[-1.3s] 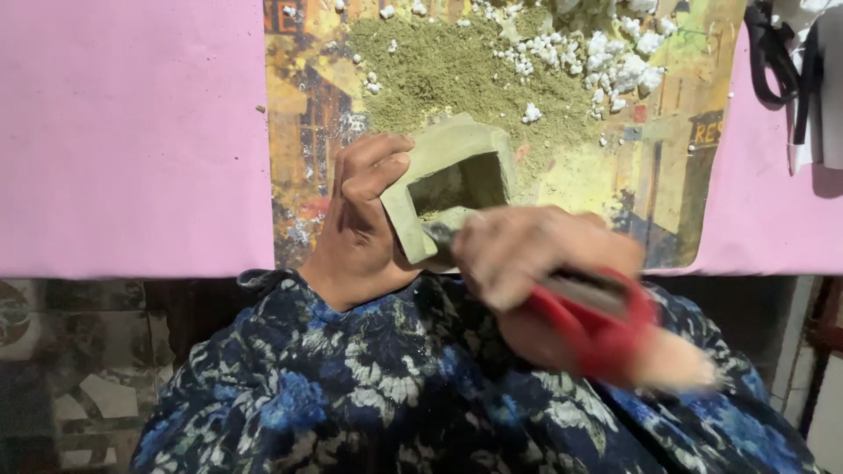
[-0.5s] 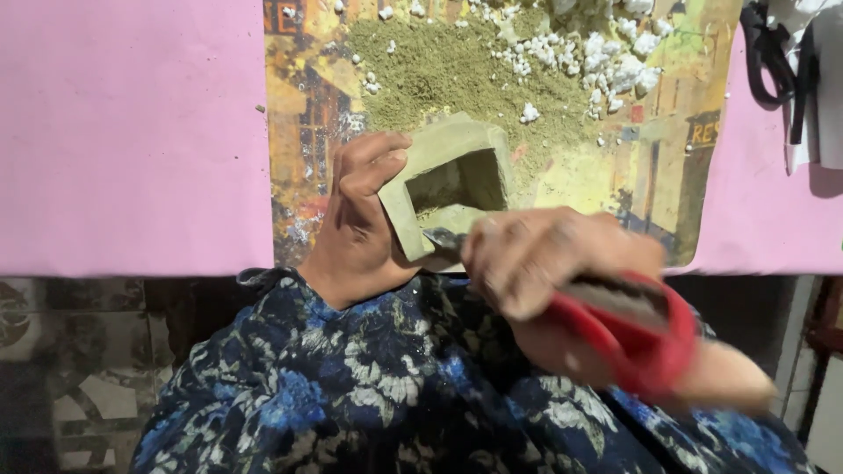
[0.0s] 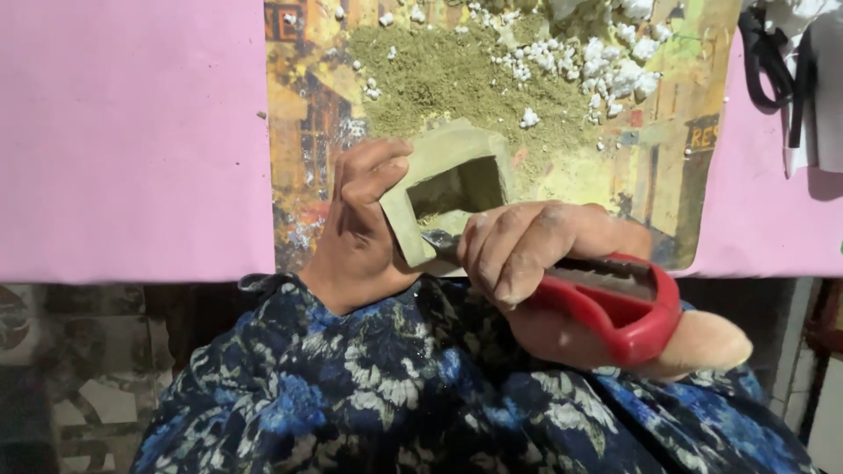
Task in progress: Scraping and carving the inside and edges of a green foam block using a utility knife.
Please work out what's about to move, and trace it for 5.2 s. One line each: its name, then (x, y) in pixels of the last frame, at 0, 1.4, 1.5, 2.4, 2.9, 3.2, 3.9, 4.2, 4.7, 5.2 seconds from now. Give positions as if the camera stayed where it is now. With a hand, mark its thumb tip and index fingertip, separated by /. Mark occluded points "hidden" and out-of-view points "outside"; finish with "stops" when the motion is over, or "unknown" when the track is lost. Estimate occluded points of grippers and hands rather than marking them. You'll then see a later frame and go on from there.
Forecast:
hollow green foam block: (447, 188) (444, 188) (444, 186) (442, 190) (436, 170) (443, 93) (514, 89) (481, 140) (426, 149) (427, 162)
red utility knife: (573, 290) (627, 324) (593, 305) (706, 309) (761, 300) (791, 312) (792, 330) (779, 306) (750, 266) (746, 256)
left hand: (457, 245)/(403, 166) (457, 249)/(400, 166) (458, 247)/(400, 163) (457, 248)/(395, 162) (437, 246)/(369, 115) (446, 211)/(483, 164) (447, 141)/(521, 71) (467, 214)/(411, 100) (440, 205)/(354, 141) (452, 240)/(400, 174)
right hand: (701, 351)/(522, 297) (615, 372)/(555, 318) (569, 353)/(524, 306) (662, 367)/(620, 297) outside/(795, 322) outside/(828, 326) outside/(805, 334) outside/(788, 313) outside/(780, 280) outside/(778, 251)

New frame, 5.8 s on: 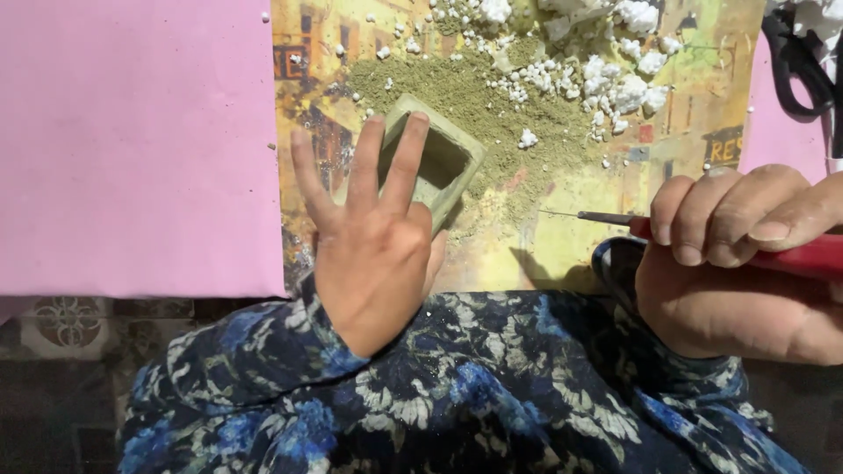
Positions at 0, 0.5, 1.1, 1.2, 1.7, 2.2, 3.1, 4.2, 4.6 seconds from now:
hollow green foam block: (418, 166) (416, 158) (412, 166) (415, 165) (428, 182) (435, 181) stops
red utility knife: (738, 242) (745, 249) (748, 264) (748, 261) (688, 293) (592, 226) (597, 258) (578, 256) (538, 242)
left hand: (444, 243)/(404, 244) (450, 225)/(420, 215) (456, 241)/(335, 134) (449, 228)/(359, 142) (450, 246)/(380, 161) (446, 249)/(395, 174) (450, 247)/(394, 167) (452, 248)/(397, 167) (452, 256)/(397, 171)
right hand: outside/(765, 247) outside/(769, 249) outside/(780, 261) outside/(791, 258) (665, 369)/(658, 304) (761, 243)/(529, 234) (723, 270)/(518, 248) (665, 270)/(525, 244) (640, 271)/(538, 221)

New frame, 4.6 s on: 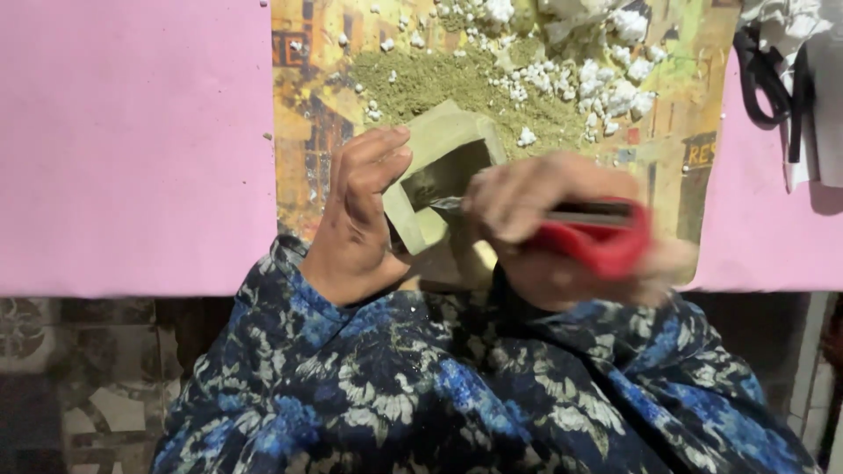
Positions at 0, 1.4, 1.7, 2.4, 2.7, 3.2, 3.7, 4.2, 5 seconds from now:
red utility knife: (560, 228) (671, 257) (639, 232) (628, 243) (613, 246) (603, 279) (571, 259) stops
right hand: (661, 254)/(558, 208) (790, 287)/(613, 260) (814, 264)/(591, 237) (788, 281)/(584, 241) (789, 272)/(570, 242) (737, 351)/(529, 292) (597, 312)/(520, 266) (629, 285)/(488, 244) (764, 271)/(544, 248)

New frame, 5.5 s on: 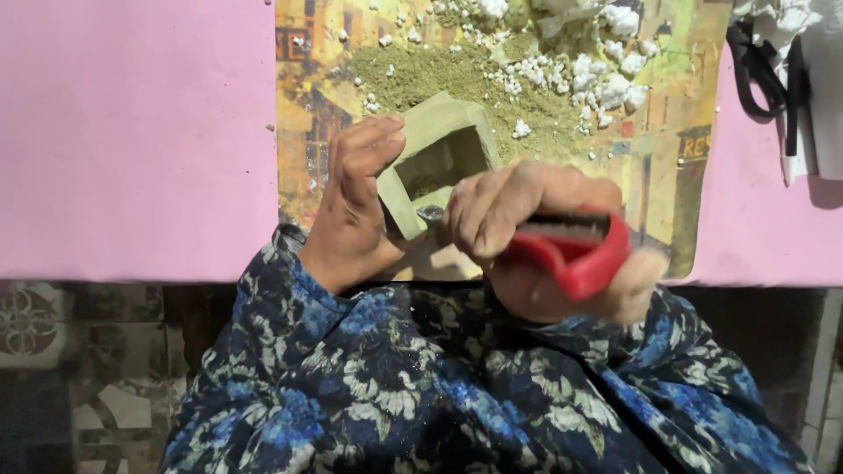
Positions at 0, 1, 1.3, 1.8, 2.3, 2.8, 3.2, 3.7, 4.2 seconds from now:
red utility knife: (543, 244) (541, 262) (553, 257) (579, 252) (630, 179) (562, 233) (551, 224) (532, 224) (548, 209)
left hand: (446, 219)/(399, 142) (446, 221)/(400, 144) (450, 228)/(400, 143) (448, 234)/(399, 151) stops
right hand: (623, 289)/(484, 265) (600, 281)/(486, 262) (634, 295)/(494, 250) (558, 304)/(522, 249) (586, 201)/(584, 152) (497, 257)/(517, 203) (501, 236)/(517, 195) (489, 242)/(507, 207) (510, 231)/(524, 186)

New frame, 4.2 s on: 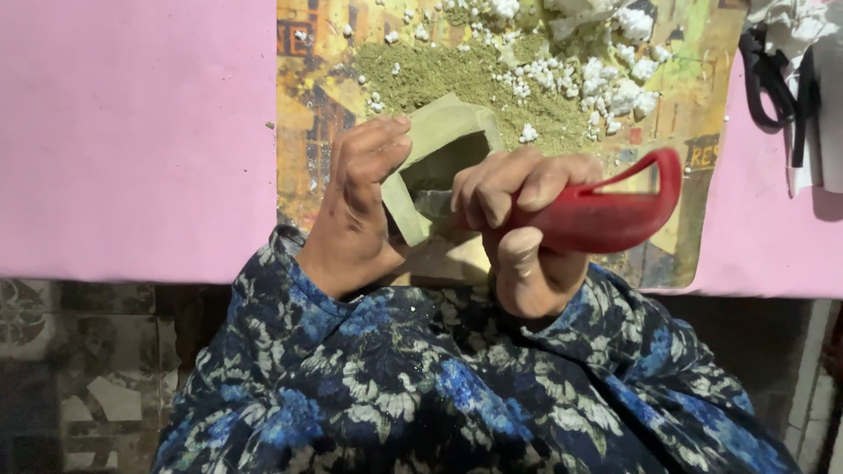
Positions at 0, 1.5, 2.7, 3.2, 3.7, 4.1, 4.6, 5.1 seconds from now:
hollow green foam block: (440, 165) (442, 170) (445, 167) (438, 169) (422, 152) (425, 67) (467, 87) (474, 168)
red utility knife: (560, 213) (598, 252) (647, 273) (617, 240) (726, 258) (744, 282) (762, 304) (770, 308)
left hand: (453, 235)/(406, 146) (452, 243)/(407, 148) (454, 236)/(404, 145) (446, 229)/(397, 146) (437, 220)/(363, 119) (409, 139)/(467, 166) (414, 149)/(485, 162) (422, 232)/(439, 94)
right hand: (520, 236)/(535, 189) (529, 266)/(548, 238) (569, 283)/(591, 241) (539, 261)/(568, 216) (836, 360)/(781, 294) outside/(791, 311) outside (841, 347)/(810, 299)

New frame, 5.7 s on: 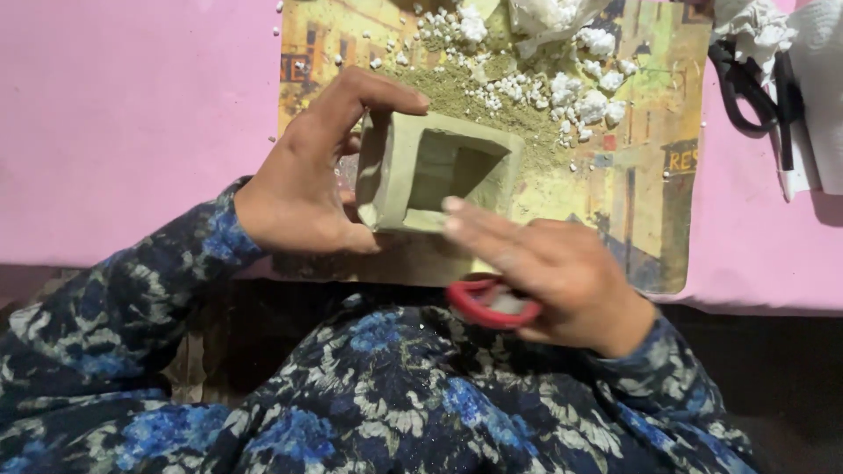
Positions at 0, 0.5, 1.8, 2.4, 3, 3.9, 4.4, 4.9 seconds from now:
hollow green foam block: (437, 174) (417, 194) (376, 145) (389, 158) (420, 153) (445, 168) (452, 172) (441, 155)
red utility knife: (498, 298) (584, 319) (603, 300) (649, 296) (768, 278) (759, 258) (618, 241) (605, 254)
left hand: (403, 236)/(413, 108) (363, 257)/(408, 128) (317, 156)/(427, 98) (346, 183)/(448, 117) (421, 237)/(395, 39) (429, 217)/(456, 107) (427, 233)/(492, 110) (438, 220)/(454, 85)
right hand: (484, 305)/(455, 222) (531, 291)/(529, 253) (549, 253)/(561, 235) (578, 241)/(594, 225) (807, 317)/(756, 258) outside/(802, 216) (617, 292)/(611, 171) (596, 285)/(577, 262)

